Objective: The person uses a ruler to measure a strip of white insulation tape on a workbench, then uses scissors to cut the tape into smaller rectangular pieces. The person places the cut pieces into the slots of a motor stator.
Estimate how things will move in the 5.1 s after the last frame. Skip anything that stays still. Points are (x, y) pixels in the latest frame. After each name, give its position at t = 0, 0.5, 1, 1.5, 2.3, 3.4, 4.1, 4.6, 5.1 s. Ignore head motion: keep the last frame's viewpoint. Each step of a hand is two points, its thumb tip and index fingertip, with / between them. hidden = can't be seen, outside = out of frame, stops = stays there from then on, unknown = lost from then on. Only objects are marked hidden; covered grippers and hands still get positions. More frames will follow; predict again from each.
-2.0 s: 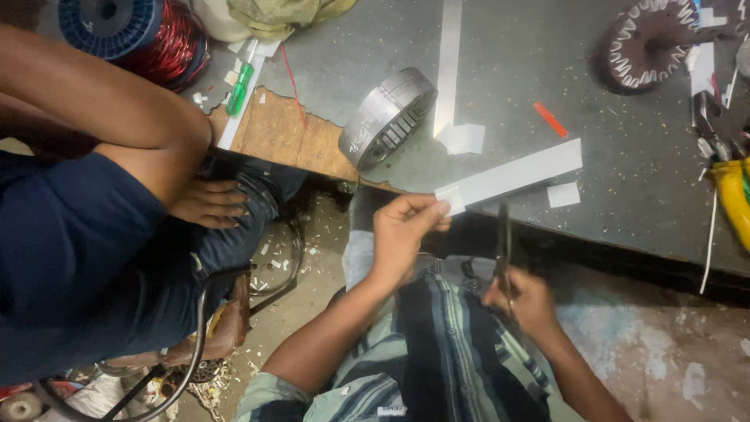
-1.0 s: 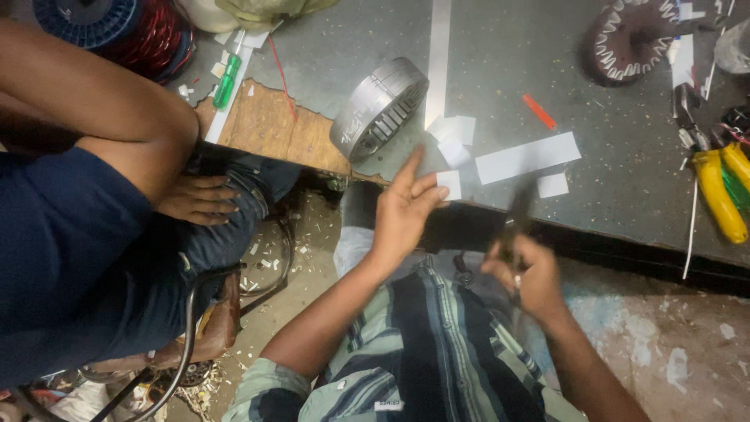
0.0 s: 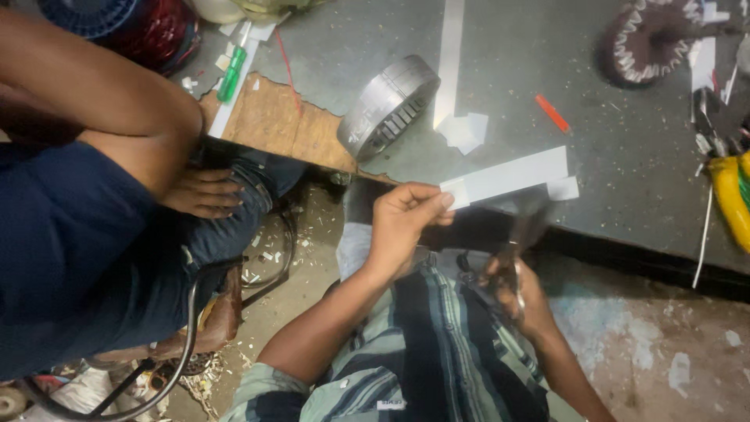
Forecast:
large metal scissors: (516, 252) (476, 246) (536, 209) (469, 196) (479, 243) (560, 118) (524, 175) (509, 216) (497, 244)
white insulation strip: (506, 177) (496, 179) (524, 157) (487, 180) (488, 182) (523, 119) (485, 186) (467, 200) (484, 187)
small white insulation piece: (455, 195) (452, 197) (444, 179) (448, 203) (453, 194) (460, 195) (453, 212) (450, 209) (458, 196)
left hand: (444, 200)/(443, 196) (443, 201)/(441, 197) (435, 184)/(420, 147) (441, 212)/(439, 208) (444, 199)/(442, 197) (449, 198)/(446, 178) (444, 215)/(448, 212) (442, 215)/(442, 210) (448, 200)/(450, 196)
right hand: (496, 285)/(491, 275) (473, 290)/(477, 288) (490, 233)/(497, 225) (465, 227)/(477, 210) (470, 287)/(480, 284) (523, 154)/(542, 147) (499, 208)/(515, 195) (482, 225)/(491, 220) (492, 292)/(482, 273)

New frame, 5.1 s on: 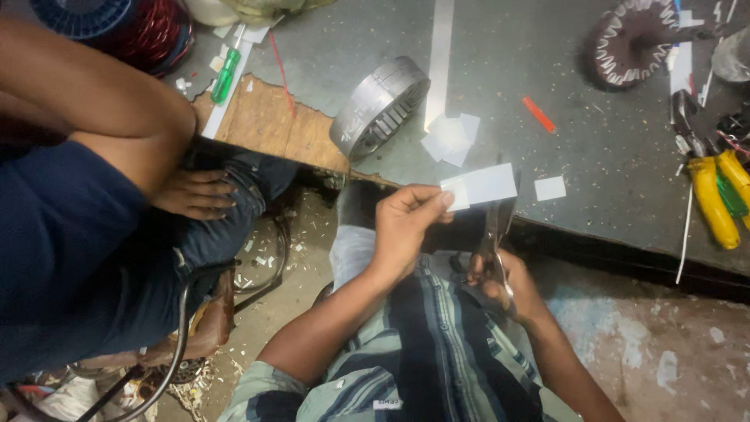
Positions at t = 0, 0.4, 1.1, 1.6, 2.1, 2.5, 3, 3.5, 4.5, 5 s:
large metal scissors: (492, 244) (478, 249) (480, 244) (480, 243) (517, 229) (531, 166) (555, 202) (480, 240) (639, 175) (639, 175)
white insulation strip: (480, 186) (486, 190) (480, 162) (485, 174) (504, 170) (500, 178) (460, 197) (477, 189) hidden hidden
small white insulation piece: (455, 195) (458, 197) (453, 184) (458, 184) (453, 180) (458, 218) (446, 203) (462, 193) (467, 213) (470, 223)
left hand: (445, 199)/(446, 195) (448, 200)/(448, 196) (445, 188)/(444, 185) (450, 188)/(450, 187) (448, 185)/(441, 160) (450, 214)/(453, 208) (439, 208)/(439, 204) (457, 197)/(455, 195) (465, 197)/(473, 177) (459, 220)/(467, 208)
right hand: (487, 290)/(477, 272) (470, 290)/(474, 281) (473, 287)/(482, 288) (475, 295)/(479, 285) (488, 259)/(491, 261) (499, 189)/(515, 180) (502, 228)/(505, 230) (470, 285)/(475, 278) (601, 244)/(610, 229) (489, 225)/(484, 216)

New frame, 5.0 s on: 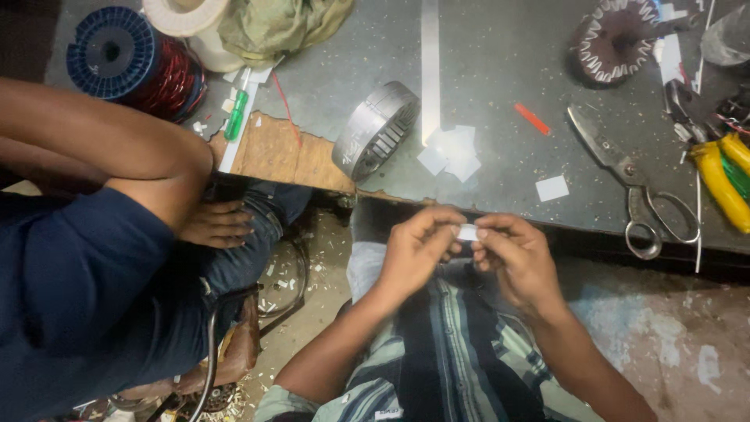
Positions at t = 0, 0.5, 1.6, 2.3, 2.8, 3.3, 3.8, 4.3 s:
grey slotted motor stator: (376, 130) (376, 130) (383, 164) (381, 165) (382, 167) (384, 167) (409, 171) (416, 171)
small white insulation piece: (468, 232) (456, 227) (419, 181) (415, 182) (409, 185) (410, 186) hidden hidden
left hand: (455, 230)/(463, 218) (443, 225)/(444, 215) (379, 178)/(351, 146) (371, 176)/(343, 145) (374, 178)/(347, 148) (378, 178)/(348, 149) (419, 196)/(384, 158) (436, 198)/(394, 146)
right hand: (488, 232)/(482, 224) (467, 237)/(464, 220) (430, 192)/(429, 182) (427, 189)/(428, 182) (419, 189)/(419, 178) (419, 188)/(419, 180) (466, 194)/(472, 172) (497, 215)/(504, 210)

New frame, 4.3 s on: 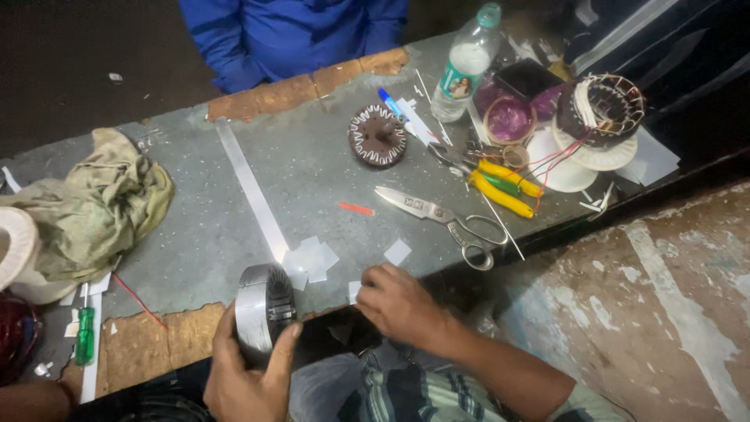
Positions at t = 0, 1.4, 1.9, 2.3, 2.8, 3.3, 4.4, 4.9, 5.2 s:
grey slotted motor stator: (265, 309) (261, 277) (250, 299) (223, 309) (222, 315) (225, 314) hidden hidden hidden
small white insulation piece: (355, 292) (305, 297) (301, 295) (278, 291) (274, 300) hidden hidden hidden hidden
left hand: (289, 325)/(227, 304) (298, 303)/(288, 286) (249, 300)/(229, 259) (212, 314)/(191, 271) (218, 315)/(199, 269) (221, 315)/(203, 270) (294, 279)/(283, 263) (289, 287)/(285, 270) (292, 282)/(286, 270)
right hand: (357, 304)/(360, 297) (318, 300)/(309, 291) (312, 296)/(308, 291) (293, 294)/(287, 286) (279, 300)/(280, 285) (286, 288)/(282, 281) (316, 269)/(311, 256) (323, 261)/(316, 254) (325, 273)/(313, 260)

